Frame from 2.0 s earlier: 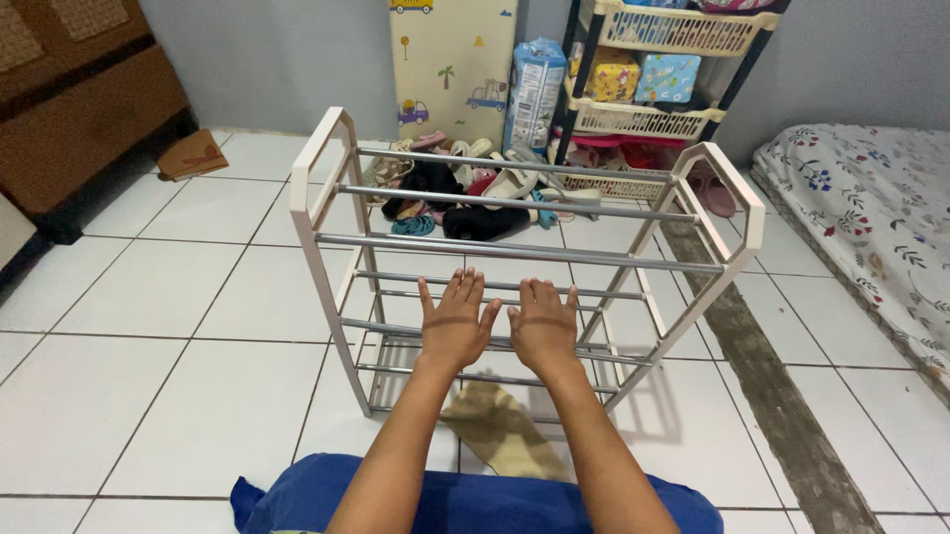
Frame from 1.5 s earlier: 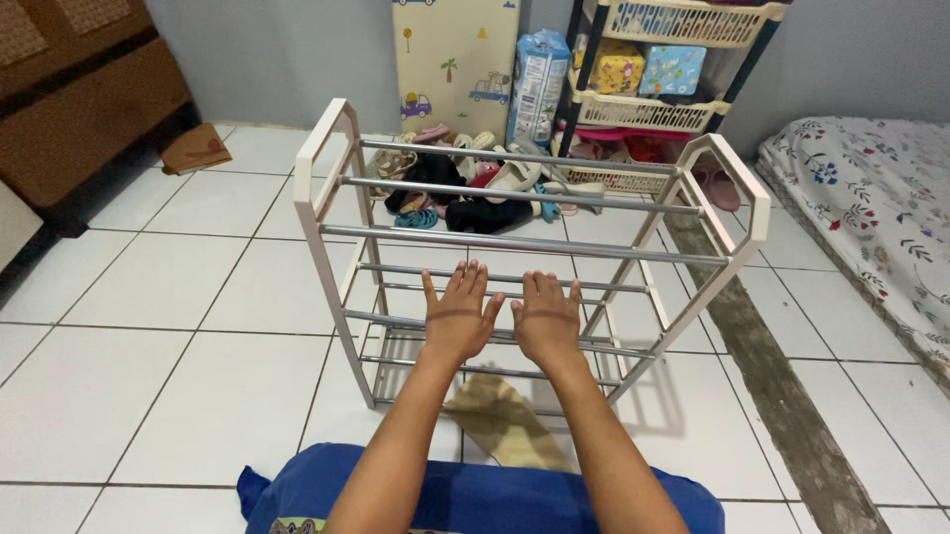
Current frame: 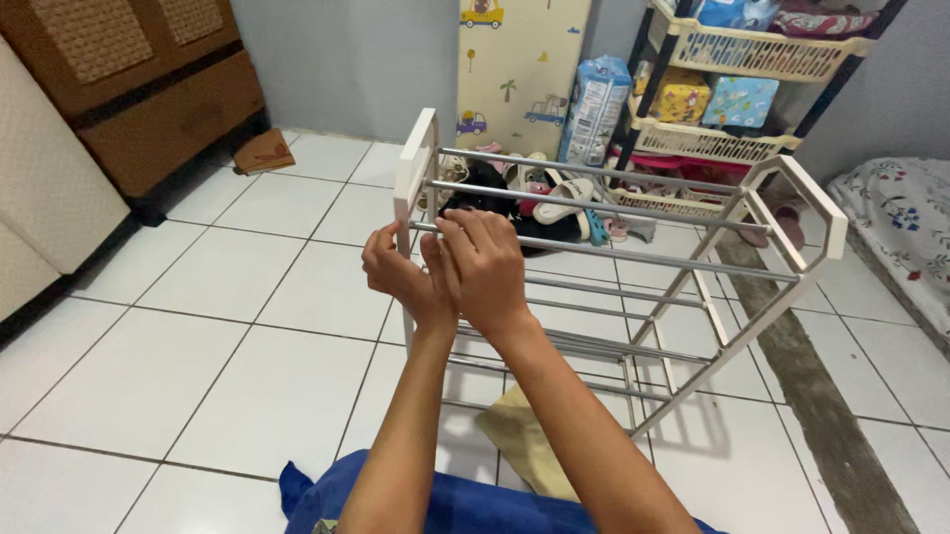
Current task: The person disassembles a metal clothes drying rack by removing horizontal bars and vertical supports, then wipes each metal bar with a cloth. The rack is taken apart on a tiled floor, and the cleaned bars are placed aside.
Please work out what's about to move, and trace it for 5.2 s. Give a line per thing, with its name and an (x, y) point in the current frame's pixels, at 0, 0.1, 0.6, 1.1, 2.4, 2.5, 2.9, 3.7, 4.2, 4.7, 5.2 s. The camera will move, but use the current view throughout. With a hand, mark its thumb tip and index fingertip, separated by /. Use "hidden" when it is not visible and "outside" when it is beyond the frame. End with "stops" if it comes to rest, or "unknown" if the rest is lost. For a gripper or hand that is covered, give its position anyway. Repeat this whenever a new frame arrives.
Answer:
white and metal rack: (579, 289) (571, 289) (563, 294) (569, 286) (555, 284) (551, 282) (551, 286) (551, 284) (553, 289) (547, 289) (545, 289)
metal bar: (597, 251) (594, 251) (590, 258) (581, 251) (560, 244) (552, 249) (549, 256) (545, 253) (559, 245) (554, 246) (552, 251)
left hand: (428, 237)/(397, 226) (413, 222)/(394, 214) (392, 221)/(390, 209) (494, 243)/(481, 222) (770, 276)/(766, 272) (759, 284)/(759, 277) (774, 274)/(751, 291) (745, 305)/(719, 283) (752, 281)/(706, 278) (740, 281)/(726, 270) (719, 281)/(738, 267)
right hand: (439, 242)/(440, 226) (412, 229)/(419, 220) (394, 236)/(422, 240) (589, 270)/(597, 251) (800, 269)/(787, 264) (799, 270)/(786, 275) (799, 272)/(784, 282) (799, 271)/(783, 281) (792, 268)/(780, 277) (801, 270)/(786, 281) (800, 271)/(785, 280)

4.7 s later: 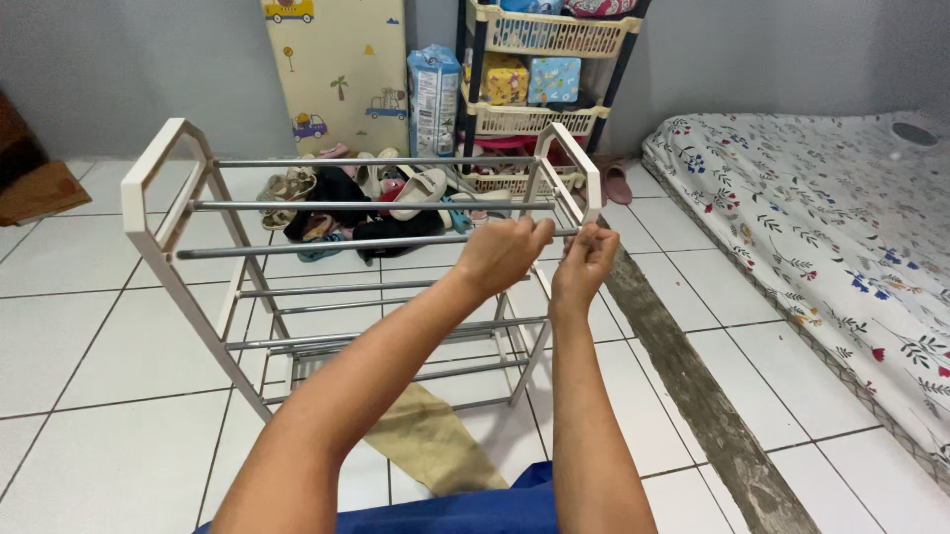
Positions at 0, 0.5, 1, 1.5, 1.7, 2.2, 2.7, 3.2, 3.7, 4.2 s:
white and metal rack: (380, 288) (379, 289) (374, 292) (371, 291) (379, 301) (393, 282) (379, 271) (379, 271) (379, 271) (398, 268)
metal bar: (378, 243) (376, 249) (374, 256) (371, 253) (337, 286) (366, 379) (344, 422) (375, 456) stops
metal bar: (416, 378) (416, 378) (416, 378) (416, 378) (416, 378) (416, 378) (416, 378) (387, 361) (381, 358) (379, 359)
left hand: (549, 246)/(537, 238) (533, 250)/(542, 234) (556, 236)/(541, 253) (539, 232)/(525, 252) (502, 269)/(492, 283) (476, 428)/(478, 425) (462, 434)/(472, 407) (457, 456)/(467, 439) (297, 383)/(288, 390) (263, 360)/(273, 366)
right hand: (594, 227)/(586, 239) (594, 228)/(587, 238) (594, 227)/(585, 237) (597, 228)/(588, 238) (596, 235)/(588, 243) (520, 311)/(536, 304) (396, 383)/(402, 368) (409, 371)/(400, 361) (382, 372)/(384, 361) (275, 382)/(270, 377)

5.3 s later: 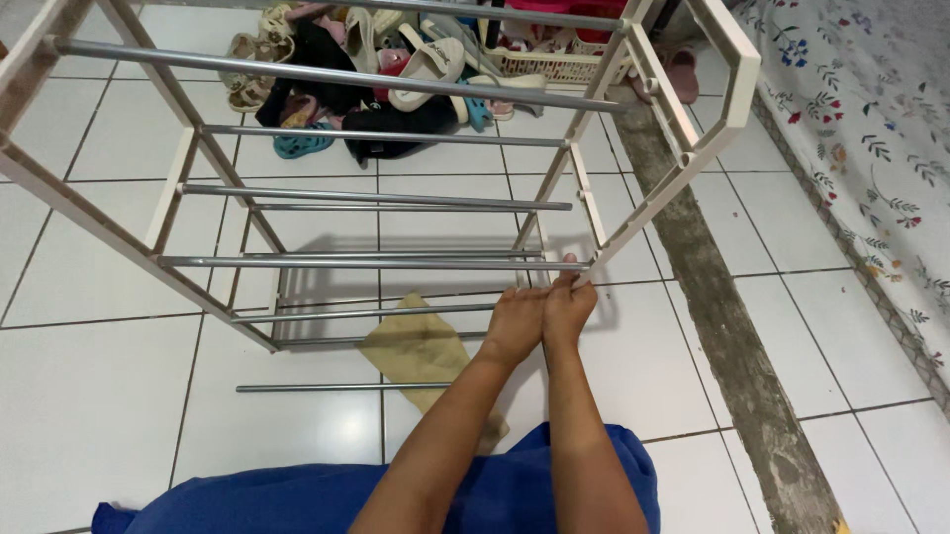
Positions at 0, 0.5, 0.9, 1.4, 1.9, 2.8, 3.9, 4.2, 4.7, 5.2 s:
white and metal rack: (383, 185) (382, 196) (391, 191) (387, 190) (399, 184) (413, 185) (388, 193) (402, 199) (402, 187) (371, 187)
metal bar: (389, 311) (383, 315) (386, 313) (369, 372) (391, 387) (330, 424) stops
metal bar: (377, 264) (377, 264) (377, 264) (377, 264) (377, 264) (339, 282) (354, 373) (407, 372) (398, 386) (351, 440)
left hand: (539, 312)/(546, 297) (536, 314)/(527, 317) (526, 310)/(520, 313) (510, 379)/(519, 368) (470, 394)/(478, 387) (103, 237)/(149, 222) (223, 292)/(165, 289) (271, 310)/(233, 303) (266, 317)/(236, 311) (249, 283)/(233, 262)
right hand: (568, 261)/(555, 290) (570, 259)/(555, 291) (568, 261)/(557, 292) (541, 284)/(581, 277) (489, 337)/(499, 328) (190, 274)/(185, 253) (290, 359)/(277, 340) (339, 368)/(329, 343) (288, 396)/(293, 370) (291, 314)/(286, 299)

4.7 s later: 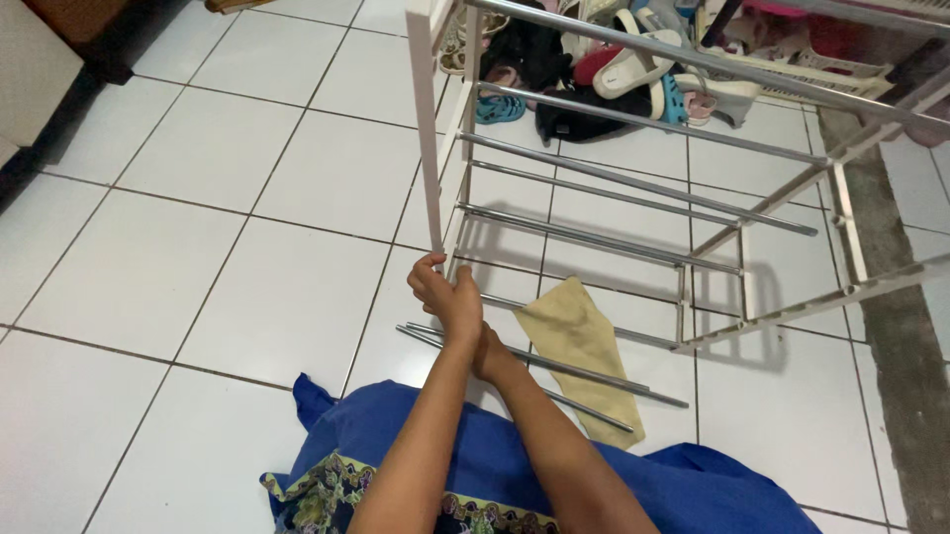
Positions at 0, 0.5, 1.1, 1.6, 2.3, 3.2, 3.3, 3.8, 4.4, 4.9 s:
white and metal rack: (631, 178) (635, 175) (647, 182) (645, 190) (634, 200) (637, 184) (639, 183) (643, 200) (630, 193) (638, 194)
metal bar: (564, 369) (558, 400) stops
metal bar: (635, 182) (635, 182) (632, 195) (620, 218) (625, 214) (627, 201) (624, 208) (626, 219) (611, 219) (627, 204)
left hand: (465, 271)/(442, 259) (487, 239)/(484, 216) (489, 212)/(431, 158) (490, 211)/(426, 162) (434, 149)/(454, 143) (431, 154)/(429, 143) (433, 153)/(430, 143) (434, 155)/(435, 144) (416, 177)/(385, 163) (423, 139)/(432, 192)
right hand: (450, 346)/(456, 323) (495, 275)/(493, 260) (505, 168)/(489, 145) (491, 161)/(488, 173) (504, 169)/(510, 184) (497, 165)/(510, 179) (499, 167)/(513, 187) (499, 177)/(511, 186) (499, 159)/(507, 191) (477, 156)/(492, 169)

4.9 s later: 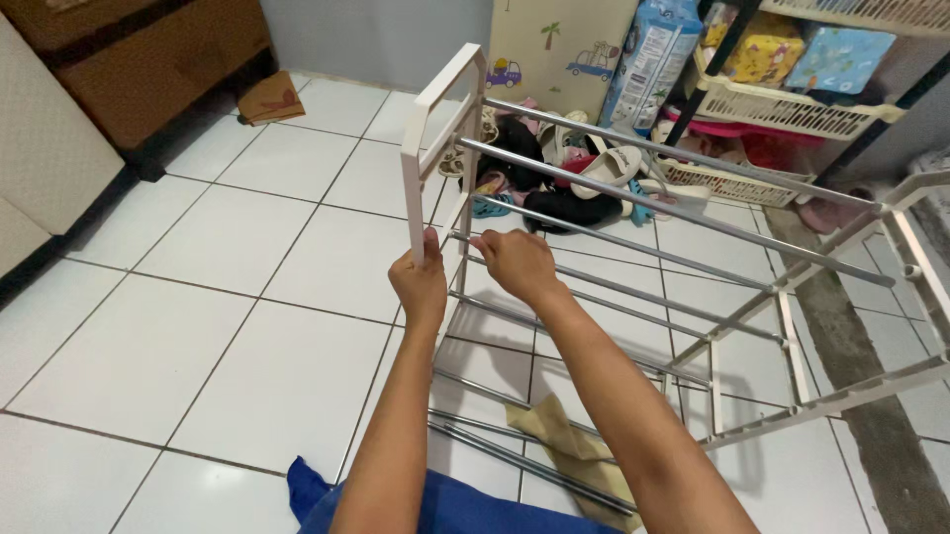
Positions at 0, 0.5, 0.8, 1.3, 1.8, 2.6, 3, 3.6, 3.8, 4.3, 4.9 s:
metal bar: (612, 286) (614, 294) (635, 266) (638, 282) (594, 298) (591, 430) (561, 454) stops
metal bar: (579, 338) (579, 338) (579, 338) (579, 338) (579, 338) (579, 338) (579, 338) (569, 319) (572, 320) (574, 319) (587, 331)
left hand: (435, 229)/(440, 273) (447, 255)/(443, 237) (445, 256)/(444, 240) (454, 264)/(460, 263) (446, 261)/(449, 248) (449, 286)/(442, 278) (446, 360)/(436, 333) (451, 309)/(442, 300) (445, 309)/(444, 297) (446, 309)/(446, 301) (483, 339)/(455, 318)
right hand: (480, 243)/(493, 254) (471, 235)/(472, 259) (480, 245)/(482, 244) (466, 244)/(472, 252) (469, 251)/(474, 267) (479, 377)/(472, 362) (473, 433)/(456, 423) (477, 318)/(472, 298) (455, 300)/(457, 297) (460, 298)/(463, 302) (548, 338)/(546, 320)

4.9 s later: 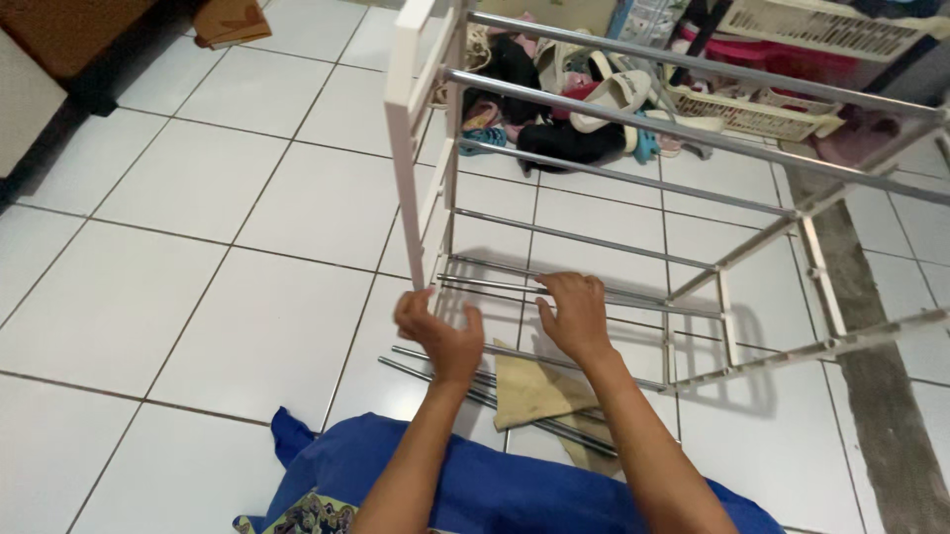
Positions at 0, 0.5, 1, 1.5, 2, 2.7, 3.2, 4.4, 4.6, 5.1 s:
white and metal rack: (612, 225) (612, 225) (622, 222) (609, 219) (599, 224) (605, 228) (614, 226) (601, 198) (601, 199) (613, 222)
metal bar: (582, 297) (572, 297) (574, 305) (553, 310) (514, 385) (537, 390) stops
left hand: (467, 303)/(434, 282) (687, 332)/(705, 308) (723, 338)/(723, 316) (712, 329)/(708, 333) (654, 410)/(658, 409) (520, 321)/(505, 326) (446, 296)/(431, 284) (442, 313)/(416, 310) (505, 337)/(489, 328) (621, 386)/(634, 361)
right hand: (540, 299)/(538, 280) (718, 366)/(726, 361) (750, 347)/(751, 335) (740, 351)/(742, 337) (736, 351)/(739, 338) (639, 358)/(667, 361) (454, 334)/(446, 322) (566, 356)/(573, 343) (646, 362)/(681, 357) (703, 367)/(695, 380)

